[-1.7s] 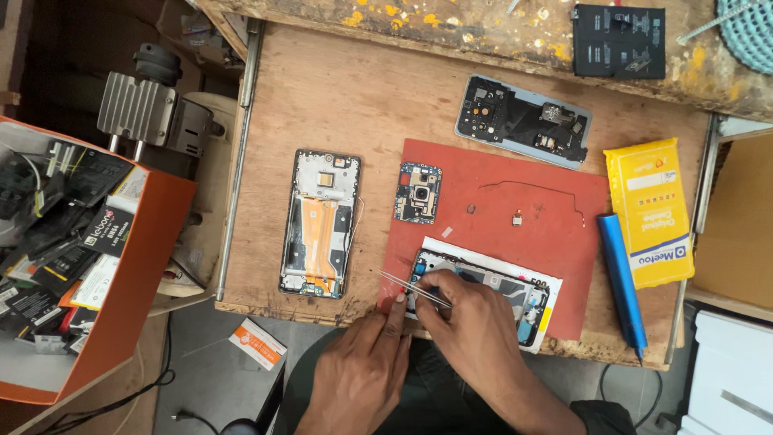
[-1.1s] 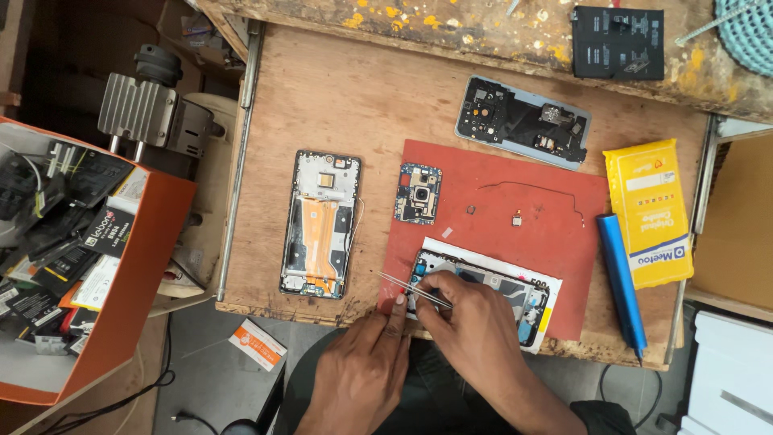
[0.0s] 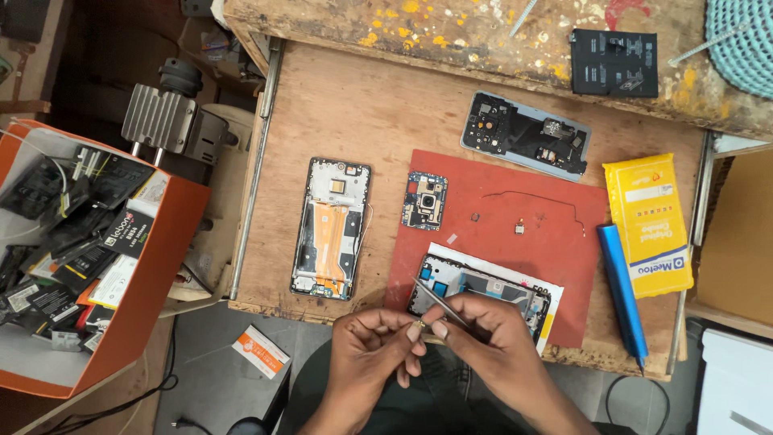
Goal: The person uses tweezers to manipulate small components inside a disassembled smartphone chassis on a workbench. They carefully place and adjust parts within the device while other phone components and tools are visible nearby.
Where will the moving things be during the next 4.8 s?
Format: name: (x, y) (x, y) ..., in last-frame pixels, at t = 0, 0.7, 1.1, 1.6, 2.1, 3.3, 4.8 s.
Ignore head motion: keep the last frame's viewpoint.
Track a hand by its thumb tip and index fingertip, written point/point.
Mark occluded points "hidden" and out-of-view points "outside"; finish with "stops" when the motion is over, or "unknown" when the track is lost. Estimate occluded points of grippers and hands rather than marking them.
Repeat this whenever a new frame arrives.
metal tweezers: (442, 304) (445, 331) (453, 336) (456, 332) (459, 323) (425, 295) (424, 295)
small metallic phone component: (429, 336) (431, 338) (430, 341) (430, 339) (433, 341) (417, 307) (414, 305)
left hand: (412, 328)/(420, 329) (413, 330)/(425, 336) (416, 334)/(423, 332) (419, 334)/(431, 328) (420, 336)/(436, 331) (411, 313)/(404, 310) (408, 315)/(404, 305)
right hand: (439, 328)/(428, 323) (442, 334)/(437, 321) (442, 339)/(436, 321) (442, 338)/(437, 322) (439, 344)/(442, 324) (426, 304)/(430, 289) (422, 300)/(427, 289)

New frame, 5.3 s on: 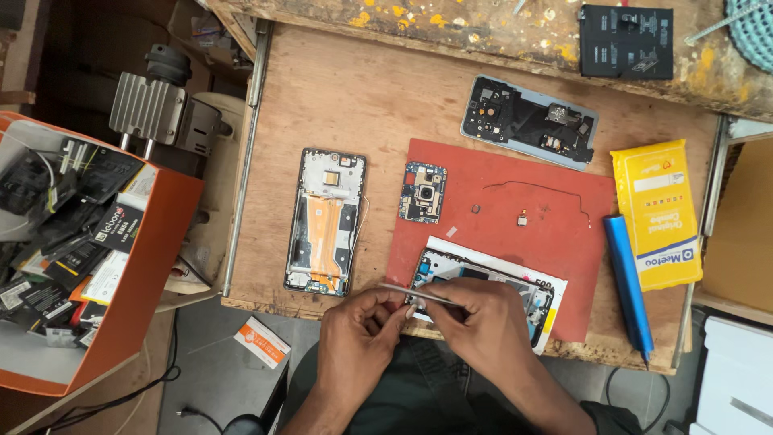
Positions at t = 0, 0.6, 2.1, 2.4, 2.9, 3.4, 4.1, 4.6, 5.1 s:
metal tweezers: (424, 296) (420, 294) (418, 282) (423, 289) (420, 296) (421, 293) (424, 274) (429, 271) (477, 261)
left hand: (406, 311)/(403, 303) (406, 310)/(402, 302) (405, 309)/(402, 297) (407, 310)/(402, 299) (408, 310)/(402, 307) (406, 309)/(403, 303) (408, 312)/(400, 293) (408, 325)/(398, 299) (421, 346)/(411, 288)
right hand: (429, 301)/(422, 287) (419, 297)/(424, 284) (421, 292)/(427, 287) (422, 292)/(426, 287) (424, 301)/(426, 286) (422, 297)/(425, 282) (420, 288)/(426, 278) (426, 300)/(438, 290) (468, 275)/(453, 257)

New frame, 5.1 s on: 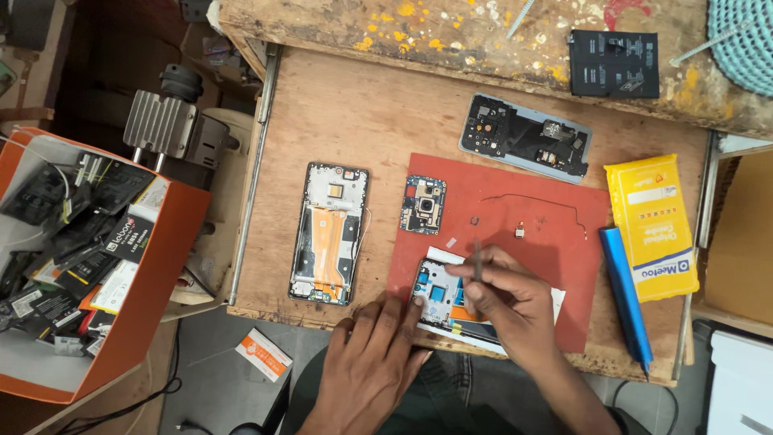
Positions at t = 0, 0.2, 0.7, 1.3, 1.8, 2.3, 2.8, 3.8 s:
metal tweezers: (477, 272) (470, 266) (486, 287) (486, 316) stops
left hand: (423, 356)/(413, 298) (426, 360)/(413, 300) (428, 366)/(409, 308) (434, 369)/(409, 305) stops
right hand: (468, 286)/(454, 268) (475, 282)/(472, 235) (483, 290)/(468, 257) (449, 312)/(453, 307) stops

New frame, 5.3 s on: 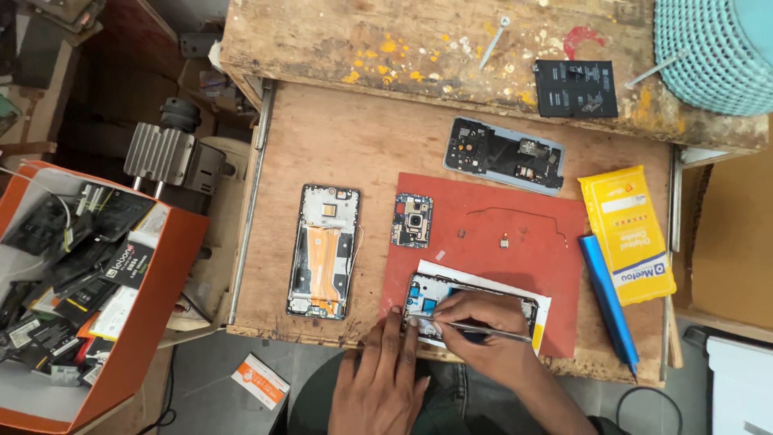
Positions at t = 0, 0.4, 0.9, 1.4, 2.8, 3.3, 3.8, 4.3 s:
metal tweezers: (473, 329) (471, 331) (471, 326) (474, 323) (544, 332) (479, 340) stops
left hand: (425, 382)/(410, 318) (424, 386)/(413, 322) (424, 382)/(416, 322) (423, 381)/(417, 322) (417, 347)/(392, 282) (423, 345)/(402, 286) (422, 345)/(402, 288) (420, 322)/(410, 302)
right hand: (436, 326)/(440, 319) (435, 329)/(438, 320) (436, 328)/(440, 318) (437, 326)/(441, 318) (509, 322)/(504, 306) (447, 329)/(447, 314) stops

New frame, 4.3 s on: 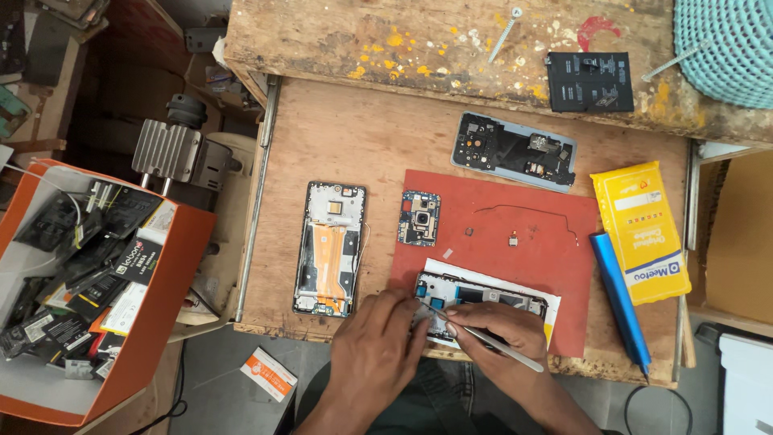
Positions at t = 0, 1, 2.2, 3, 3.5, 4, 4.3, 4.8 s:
left hand: (424, 324)/(414, 304) (416, 313)/(416, 296) (417, 306)/(420, 303) (415, 307)/(418, 301) (417, 307)/(419, 304) (415, 312)/(414, 312) stops

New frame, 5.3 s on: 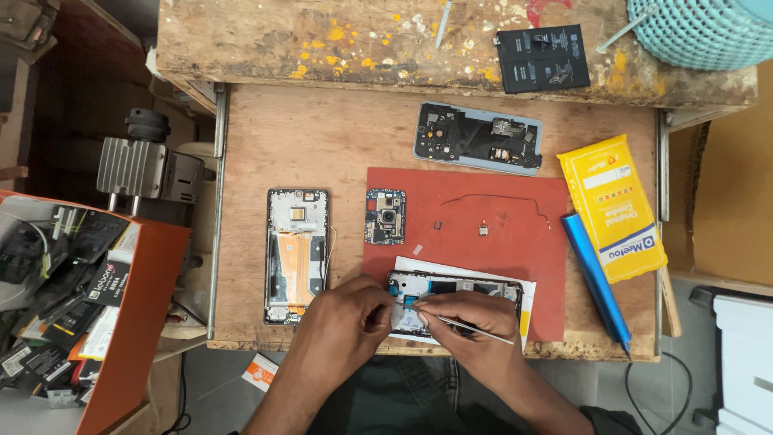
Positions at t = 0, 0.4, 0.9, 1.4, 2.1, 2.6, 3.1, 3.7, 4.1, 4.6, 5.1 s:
left hand: (387, 317)/(387, 309) (386, 315)/(386, 306) (388, 315)/(386, 307) (387, 314)/(387, 305) (387, 315)/(388, 304) (383, 317)/(386, 307) (363, 318)/(363, 311) (373, 329)/(364, 329) (378, 328)/(371, 325) (377, 325)/(372, 315) (377, 327)/(372, 316)

